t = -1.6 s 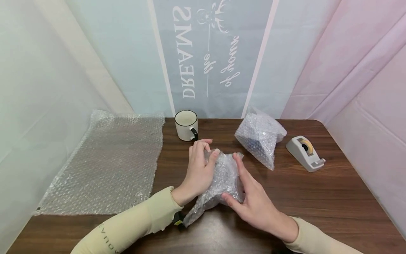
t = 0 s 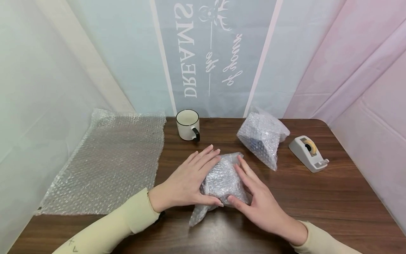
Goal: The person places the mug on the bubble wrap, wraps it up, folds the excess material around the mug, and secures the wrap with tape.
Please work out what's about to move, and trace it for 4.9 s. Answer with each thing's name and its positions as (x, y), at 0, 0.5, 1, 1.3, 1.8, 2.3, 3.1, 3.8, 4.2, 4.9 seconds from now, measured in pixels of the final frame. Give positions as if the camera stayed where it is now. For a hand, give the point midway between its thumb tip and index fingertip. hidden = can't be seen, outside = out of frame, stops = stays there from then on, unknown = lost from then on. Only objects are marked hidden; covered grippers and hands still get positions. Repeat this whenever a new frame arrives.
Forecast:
strip of clear tape: hidden hidden hidden hidden (324, 160) (333, 157) (329, 170) (287, 178) (256, 183) (235, 182)
right hand: (235, 182) (281, 161) (327, 148) (324, 155) (328, 161) (349, 160) (335, 173) (293, 180) (264, 187) (241, 189)

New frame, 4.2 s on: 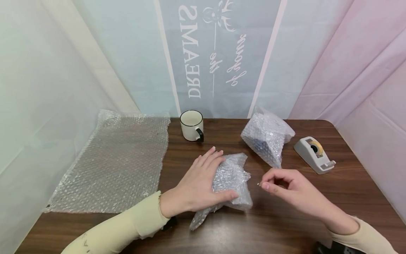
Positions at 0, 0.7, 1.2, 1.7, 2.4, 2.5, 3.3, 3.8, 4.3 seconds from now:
bubble-wrapped bundle: (225, 183) (225, 183) (225, 184) (225, 183) (225, 184) (224, 184) (223, 183) (223, 177) (224, 164)
strip of clear tape: (259, 184) (238, 183) (235, 182) (239, 186) (239, 186) (239, 186) hidden hidden hidden
left hand: (234, 175) (233, 178) (233, 169) (232, 172) (232, 170) (230, 168) (204, 187) (209, 185) (213, 172)
right hand: (268, 188) (244, 189) (245, 188) (250, 191) (253, 194) (253, 194) (252, 203) (248, 199) (245, 186)

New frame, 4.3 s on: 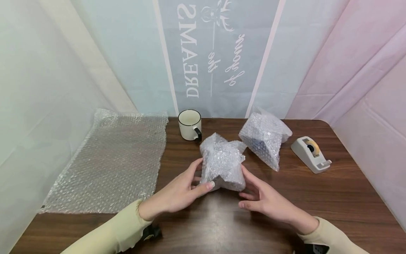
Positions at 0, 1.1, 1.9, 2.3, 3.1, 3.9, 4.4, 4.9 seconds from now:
bubble-wrapped bundle: (222, 164) (224, 139) (224, 133) stops
bubble wrap sheet: (114, 161) (114, 161) (114, 161) (114, 161) (114, 161) (119, 166) (142, 180) (157, 188)
left hand: (212, 171) (218, 143) (217, 134) (214, 142) (176, 176) (152, 181) (172, 186) (188, 193)
right hand: (243, 185) (240, 153) (240, 144) (242, 148) (250, 178) (257, 182) (253, 183) (233, 200)

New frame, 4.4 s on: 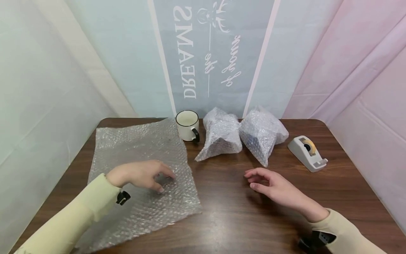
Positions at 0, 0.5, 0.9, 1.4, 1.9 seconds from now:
bubble wrap sheet: (140, 181) (155, 188) (170, 194) (193, 205) (207, 204)
left hand: (170, 186) (186, 193) (198, 196) (190, 182) (181, 149)
right hand: (251, 182) (231, 200) (223, 218) (252, 204) (255, 189)

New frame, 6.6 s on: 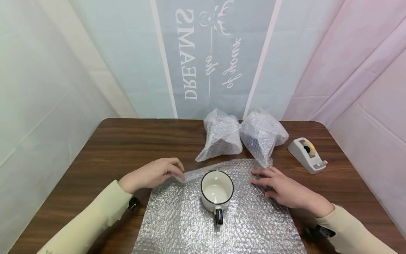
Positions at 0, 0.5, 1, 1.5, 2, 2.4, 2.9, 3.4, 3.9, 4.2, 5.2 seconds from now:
bubble wrap sheet: (216, 206) (216, 205) (215, 200) (218, 202) (217, 203) (218, 203) (217, 202) (215, 202) (206, 201) stops
left hand: (181, 178) (185, 157) (189, 150) (211, 160) (212, 178) (209, 183) (210, 182) (210, 181) (210, 181) (211, 177) (207, 182)
right hand: (262, 189) (256, 192) (255, 188) (256, 188) (256, 188) (264, 194) (283, 212) (280, 214) (257, 190) (247, 189) (260, 173)

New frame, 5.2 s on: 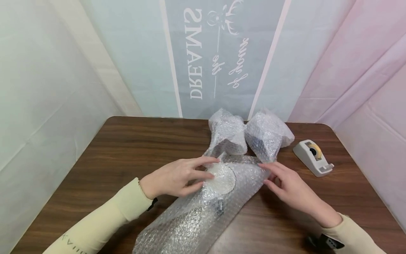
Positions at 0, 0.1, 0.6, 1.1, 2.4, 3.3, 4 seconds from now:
bubble wrap sheet: (209, 200) (208, 199) (213, 197) (216, 195) (217, 197) (209, 196) (203, 194)
white mug with black handle: (220, 185) (219, 185) (218, 185) (218, 185) (217, 187) (215, 188) (213, 189)
left hand: (211, 181) (209, 181) (217, 187) (218, 190) (216, 185) (218, 188) (216, 189)
right hand: (265, 174) (265, 179) (271, 202) (287, 218) (297, 205) (243, 172) (221, 196)

